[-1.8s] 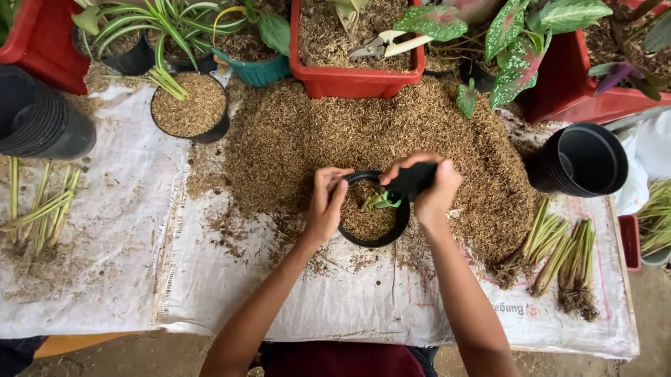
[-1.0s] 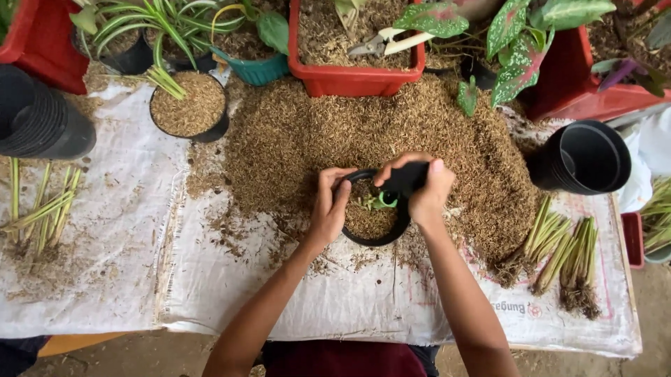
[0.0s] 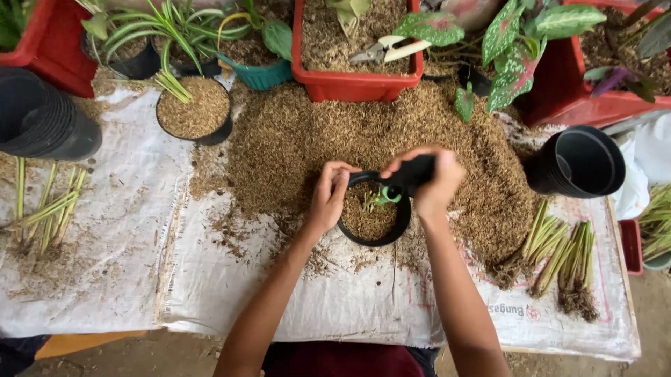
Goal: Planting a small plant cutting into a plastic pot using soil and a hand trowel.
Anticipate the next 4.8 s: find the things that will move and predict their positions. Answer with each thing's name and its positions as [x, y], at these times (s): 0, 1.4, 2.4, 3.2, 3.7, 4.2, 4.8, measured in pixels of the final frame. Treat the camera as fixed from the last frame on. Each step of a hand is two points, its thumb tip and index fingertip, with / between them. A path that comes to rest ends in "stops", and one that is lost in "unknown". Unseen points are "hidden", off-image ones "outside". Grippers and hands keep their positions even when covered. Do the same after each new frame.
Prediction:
right hand: [450, 148]/[404, 158] [443, 141]/[396, 146] [465, 147]/[416, 154] [460, 150]/[408, 157] [467, 144]/[417, 153] [452, 136]/[407, 145] [455, 147]/[405, 157]

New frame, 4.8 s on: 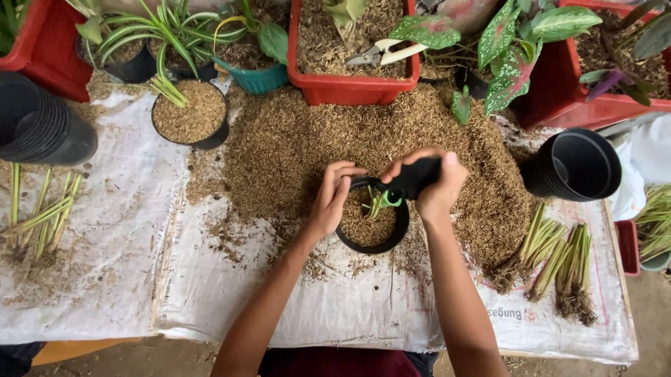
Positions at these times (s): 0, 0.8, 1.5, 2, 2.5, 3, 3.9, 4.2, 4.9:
black hand trowel with green handle: [410, 181] [413, 174] [381, 173] [372, 173] [397, 164] [444, 189] [395, 175] [406, 178] [412, 198]
left hand: [346, 176]/[356, 166] [357, 171]/[368, 168] [338, 168]/[369, 165] [330, 170]/[367, 167] [330, 172]/[367, 168] [337, 172]/[370, 169] [352, 171]/[366, 166] [353, 172]/[367, 167] [350, 171]/[360, 166]
right hand: [457, 151]/[407, 161] [459, 143]/[408, 153] [423, 138]/[376, 153] [405, 129]/[361, 150] [369, 184]/[373, 158] [432, 192]/[426, 169] [388, 189]/[383, 178] [415, 198]/[411, 184] [438, 207]/[427, 204]

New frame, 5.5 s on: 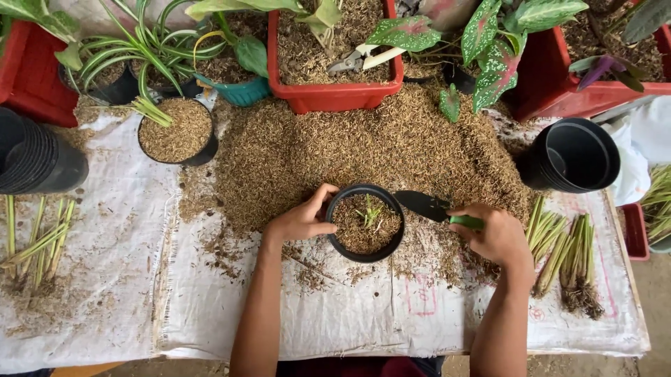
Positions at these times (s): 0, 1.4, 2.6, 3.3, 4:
black hand trowel with green handle: [435, 210] [394, 188] [466, 192] [398, 191] [394, 185]
left hand: [336, 233]/[338, 202] [338, 196]/[331, 186] [350, 178]/[362, 180] [364, 177]/[379, 174] [366, 181]/[374, 178]
right hand: [456, 227]/[450, 221] [425, 202]/[414, 198] [432, 187]/[444, 172] [438, 156]/[394, 175] [432, 141]/[386, 171]

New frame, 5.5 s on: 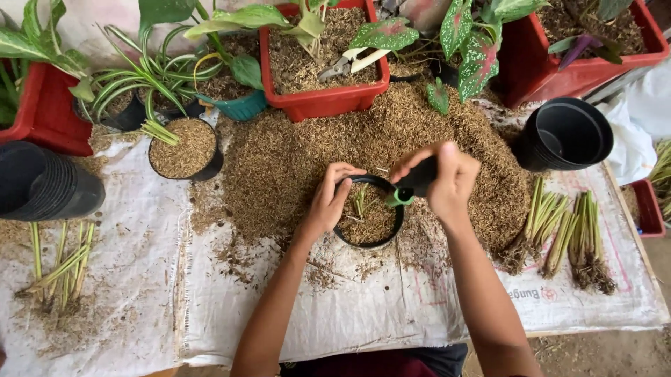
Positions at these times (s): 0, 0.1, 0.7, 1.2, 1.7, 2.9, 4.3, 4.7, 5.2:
black hand trowel with green handle: [413, 182] [411, 179] [398, 188] [401, 171] [397, 177] [396, 181] [375, 164] [352, 167] [374, 162]
left hand: [350, 178]/[355, 174] [347, 174]/[352, 168] [350, 176]/[355, 168] [347, 177]/[351, 167] [343, 177]/[344, 168] [353, 176]/[359, 171] [338, 168]/[353, 165] [336, 161]/[357, 139] [338, 166]/[357, 164]
right hand: [449, 138]/[404, 169] [442, 130]/[404, 162] [429, 144]/[391, 172] [431, 131]/[395, 153] [430, 135]/[391, 163] [416, 140]/[385, 169] [392, 119]/[357, 156] [357, 123]/[333, 161] [387, 115]/[356, 158]

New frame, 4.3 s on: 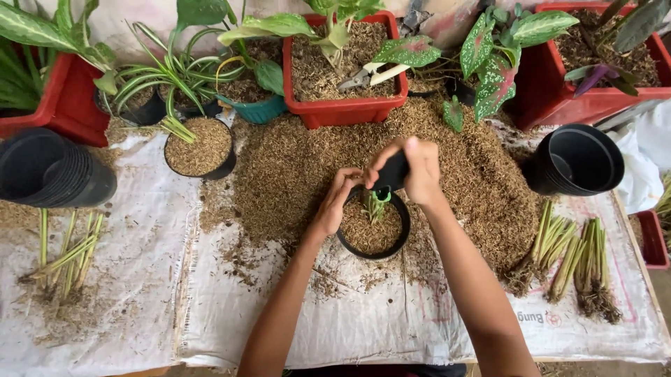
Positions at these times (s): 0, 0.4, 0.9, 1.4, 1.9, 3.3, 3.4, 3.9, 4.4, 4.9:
black hand trowel with green handle: [389, 176] [365, 178] [388, 175] [384, 175] [361, 169] [418, 206] [422, 208] [425, 214] [406, 194] [410, 193]
left hand: [349, 178]/[363, 175] [350, 171]/[371, 151] [349, 176]/[368, 175] [342, 174]/[368, 175] [329, 176]/[361, 168] [342, 177]/[371, 182] [342, 178]/[371, 183] [343, 179]/[368, 182] [348, 180]/[368, 181] [343, 184]/[350, 179]
right hand: [410, 134]/[371, 168] [374, 135]/[347, 171] [405, 130]/[370, 169] [404, 117]/[369, 163] [376, 117]/[347, 161] [424, 230]/[424, 214] [433, 229]/[433, 217] [434, 229]/[433, 220] [412, 212]/[414, 195] [412, 207]/[416, 197]

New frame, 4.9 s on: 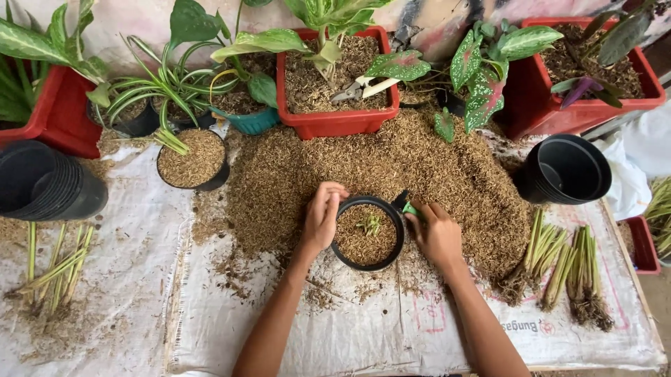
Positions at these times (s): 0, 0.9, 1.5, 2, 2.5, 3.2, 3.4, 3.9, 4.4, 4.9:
black hand trowel with green handle: [404, 203] [396, 206] [415, 193] [432, 216] [410, 197] [407, 198] [409, 199] [401, 204] stops
left hand: [337, 195]/[344, 191] [338, 236]/[338, 211] [337, 231]/[341, 205] [336, 233]/[341, 208] [347, 272]/[339, 220] [347, 283]/[347, 198] [353, 275]/[343, 201] [357, 268]/[340, 194] [353, 255]/[339, 193] [335, 214]/[332, 195]
right hand: [406, 217]/[410, 207] [419, 223]/[422, 212] [430, 212]/[434, 203] [448, 226]/[452, 224] [414, 207]/[423, 199] [423, 207]/[429, 201] [424, 209]/[429, 203] [419, 217]/[422, 211] [419, 220]/[422, 215] [423, 217]/[428, 215]

